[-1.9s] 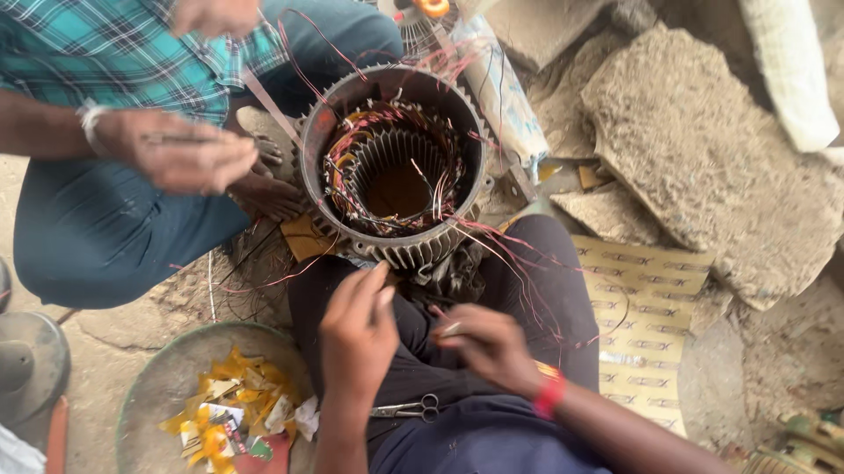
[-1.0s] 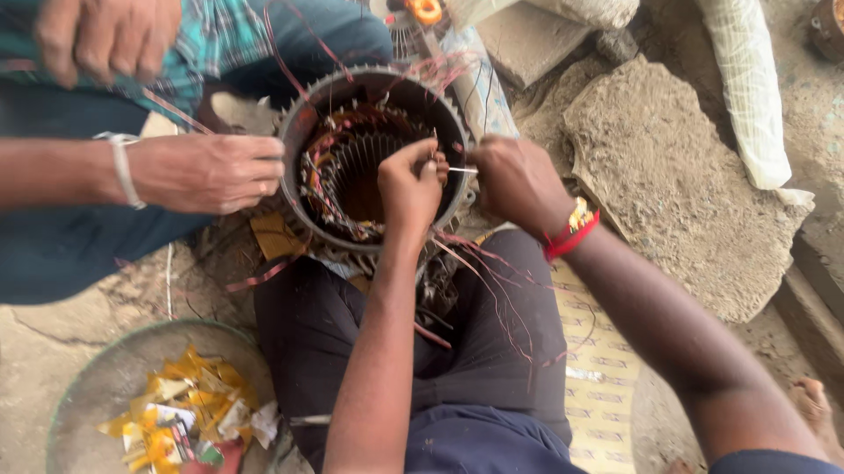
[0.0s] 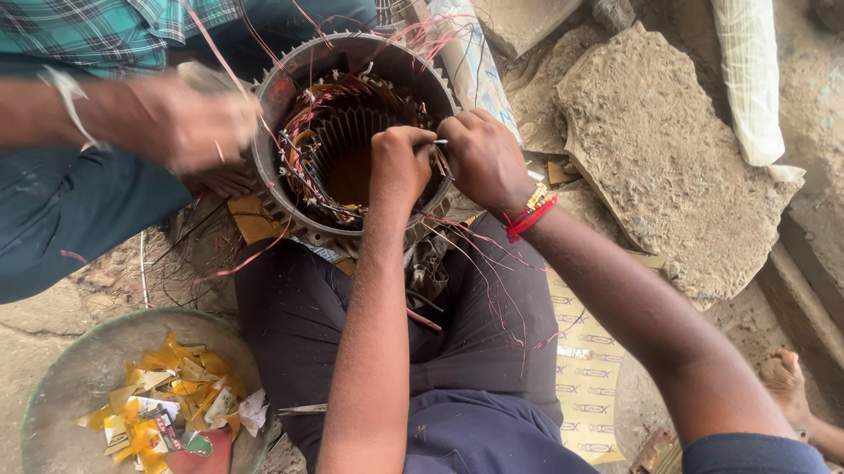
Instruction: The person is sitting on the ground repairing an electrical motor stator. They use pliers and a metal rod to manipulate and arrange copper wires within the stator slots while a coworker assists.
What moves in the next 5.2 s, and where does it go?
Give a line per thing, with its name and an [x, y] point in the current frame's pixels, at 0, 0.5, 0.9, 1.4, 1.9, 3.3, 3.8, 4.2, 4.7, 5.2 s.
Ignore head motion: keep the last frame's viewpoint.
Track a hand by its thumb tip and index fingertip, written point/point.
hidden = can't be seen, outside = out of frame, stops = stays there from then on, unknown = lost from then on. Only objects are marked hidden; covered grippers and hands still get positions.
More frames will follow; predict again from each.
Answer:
steel scissors: [305, 409] [305, 409] [305, 409] hidden hidden [352, 418] [392, 385] [452, 396] [390, 469] [373, 469]
white insulation sleeve: [439, 142] [447, 151] [453, 158] [449, 169] [437, 162] [267, 398] [257, 410] [273, 432] [301, 436] [329, 429]
left hand: [430, 145]/[433, 133] [429, 145]/[433, 145] [435, 150]/[434, 150] [430, 157]/[428, 159] [414, 161]/[414, 137] [271, 457]/[273, 452] [265, 468]/[268, 462] outside outside outside
right hand: [446, 149]/[448, 141] [446, 157]/[444, 136] [447, 158]/[453, 145] [444, 164]/[447, 151] [465, 170]/[467, 159] [381, 427]/[382, 412] [436, 372]/[431, 366] [451, 411]/[452, 403] outside/[431, 462] outside/[425, 467]

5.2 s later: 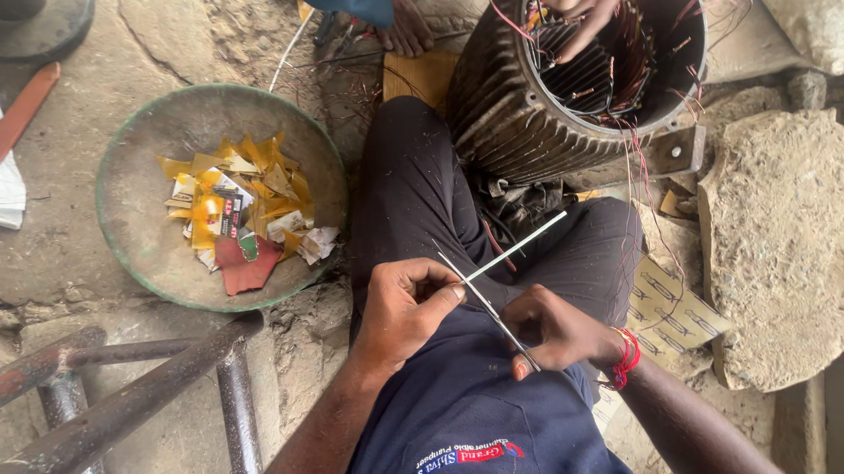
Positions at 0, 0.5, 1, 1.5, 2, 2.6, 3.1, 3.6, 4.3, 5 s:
steel scissors: [496, 317] [490, 316] [484, 315] [459, 289] [456, 318] [427, 295] [389, 275] stops
white insulation sleeve: [512, 249] [507, 252] hidden hidden hidden [442, 297] [541, 312] [620, 307] [704, 301] [762, 178]
left hand: [461, 288]/[464, 287] [458, 291]/[461, 290] [458, 292]/[461, 291] [461, 271]/[466, 266] [453, 299]/[455, 301] [438, 284]/[438, 272] [577, 310]/[577, 305] [644, 328]/[642, 317] [676, 225]/[709, 209] [686, 129]/[697, 120]
right hand: [517, 382]/[524, 347] [513, 385]/[532, 347] [499, 380]/[527, 351] [463, 339]/[496, 328] [483, 369]/[478, 360] [477, 333]/[467, 332] [579, 319]/[590, 297] [640, 317]/[655, 318] [684, 278]/[709, 270] [726, 157]/[744, 151]

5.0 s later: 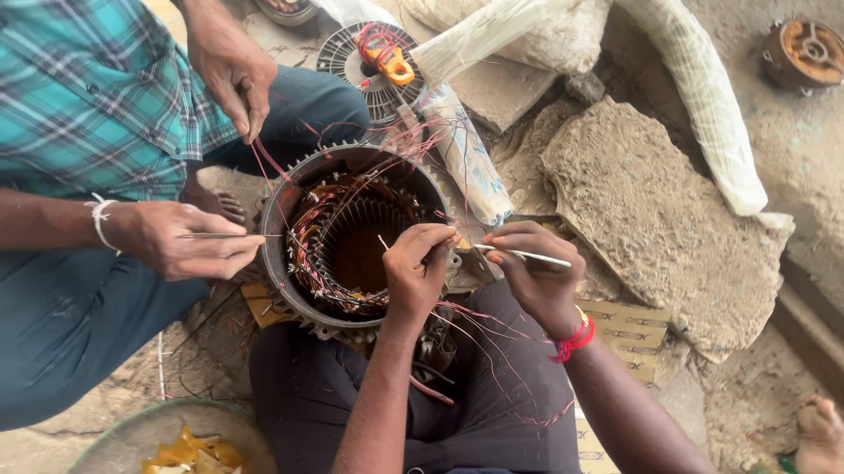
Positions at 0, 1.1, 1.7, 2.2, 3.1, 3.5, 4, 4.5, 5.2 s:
white insulation sleeve: [527, 255] [490, 247] [479, 249] [470, 254] [443, 243] [441, 243] [439, 243] [437, 230] [433, 215]
left hand: [450, 236]/[451, 226] [436, 232]/[432, 223] [435, 234]/[430, 227] [432, 234]/[427, 224] [421, 233]/[419, 224] [419, 235]/[419, 220] [439, 234]/[436, 224] [434, 210]/[435, 200] [438, 216]/[439, 204]
right hand: [490, 251]/[497, 242] [453, 232]/[459, 231] [448, 235]/[453, 233] [438, 244]/[439, 237] [431, 246]/[429, 232] [422, 241]/[420, 232] [450, 258]/[450, 247] [441, 203]/[446, 192] [569, 238]/[577, 216]

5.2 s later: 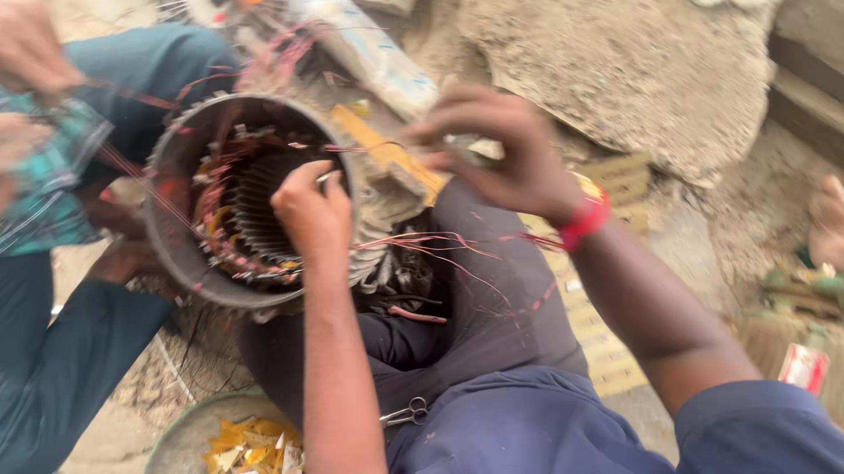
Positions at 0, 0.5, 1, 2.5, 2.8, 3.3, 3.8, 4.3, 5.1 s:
white insulation sleeve: [324, 176] [304, 185] [331, 201] [334, 188] [338, 190] [324, 199] [320, 178] hidden hidden
long black insulation sleeve: hidden hidden hidden hidden [474, 163] [558, 221] [704, 302] [718, 340] [750, 432]
left hand: [330, 175]/[325, 162] [319, 185]/[316, 179] [341, 194]/[332, 187] [342, 180]/[335, 171] [346, 180]/[337, 174] [333, 191]/[325, 184] [334, 174]/[315, 164] [482, 384]/[470, 355] [468, 399]/[485, 386]
right hand: [432, 163]/[426, 135] [600, 294]/[598, 290] [573, 252]/[572, 252] [435, 138]/[439, 134] [476, 169]/[480, 168] [637, 286]/[635, 291] outside [477, 375]/[475, 371] [653, 323]/[665, 310]

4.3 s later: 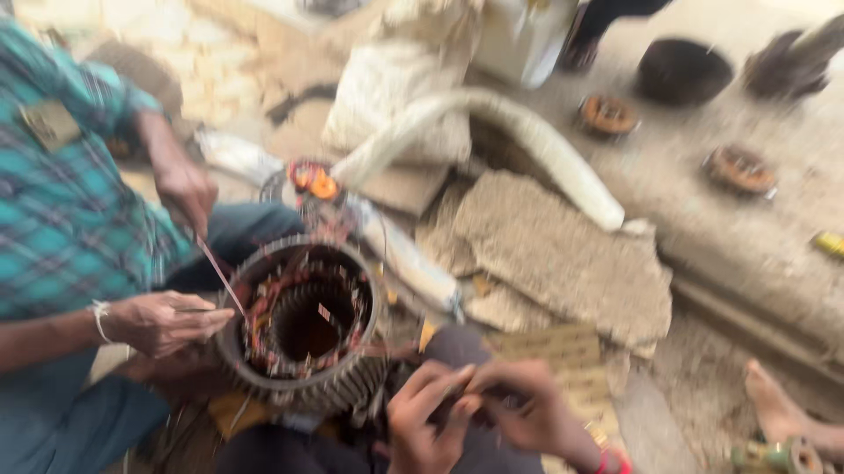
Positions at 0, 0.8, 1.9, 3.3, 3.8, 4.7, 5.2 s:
long black insulation sleeve: [668, 386] [686, 425] [513, 334] [521, 292] [525, 301] [400, 276] [396, 278]
left hand: [473, 399]/[463, 374] [461, 407]/[475, 402] [412, 382]/[413, 373] [348, 318]/[320, 302] [360, 285]/[361, 277] [369, 285]/[369, 278] [371, 286]/[370, 277]
right hand: [469, 399]/[467, 391] [613, 372]/[619, 360] [619, 308]/[622, 303] [413, 293]/[424, 295] [394, 288]/[399, 284] [382, 284]/[384, 281] [379, 282]/[378, 278]

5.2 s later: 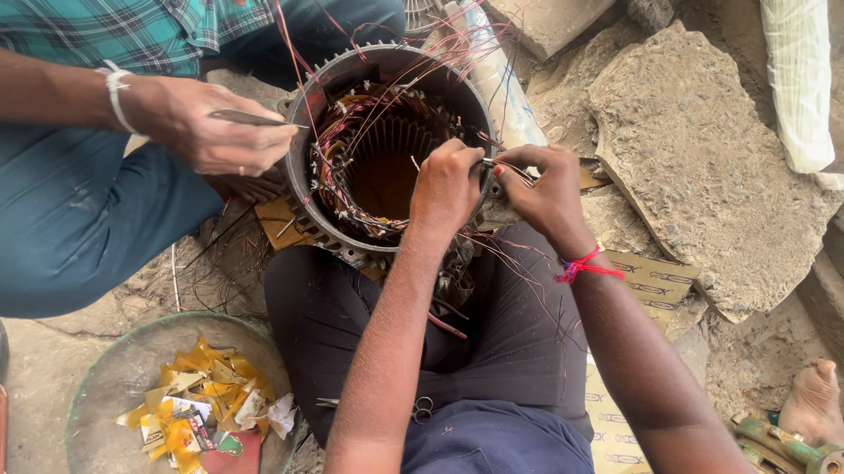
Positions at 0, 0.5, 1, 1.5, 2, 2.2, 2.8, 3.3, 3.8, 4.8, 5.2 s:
steel scissors: [414, 409] [414, 409] [414, 409] [414, 409] [414, 409] [401, 436] [443, 388] [523, 434] [464, 435] [424, 428] [420, 426]
long black insulation sleeve: [517, 171] [519, 166] [506, 167] [570, 365] [505, 356] [537, 340] [521, 336] [513, 332] [524, 334] [530, 327] [532, 321]
left hand: [479, 164]/[480, 152] [480, 163]/[480, 153] [475, 163]/[478, 141] [528, 389]/[524, 365] [397, 431]/[393, 429] [376, 418]/[374, 416] [368, 419]/[368, 420] [369, 417]/[370, 418] [372, 418]/[374, 418] [381, 421]/[386, 418] [379, 422]/[384, 421]
right hand: [498, 169]/[498, 162] [499, 164]/[497, 160] [517, 174]/[517, 172] [535, 380]/[531, 378] [452, 472]/outside [419, 458]/[418, 441] [486, 393]/[491, 389] [525, 461]/[526, 456] outside outside outside

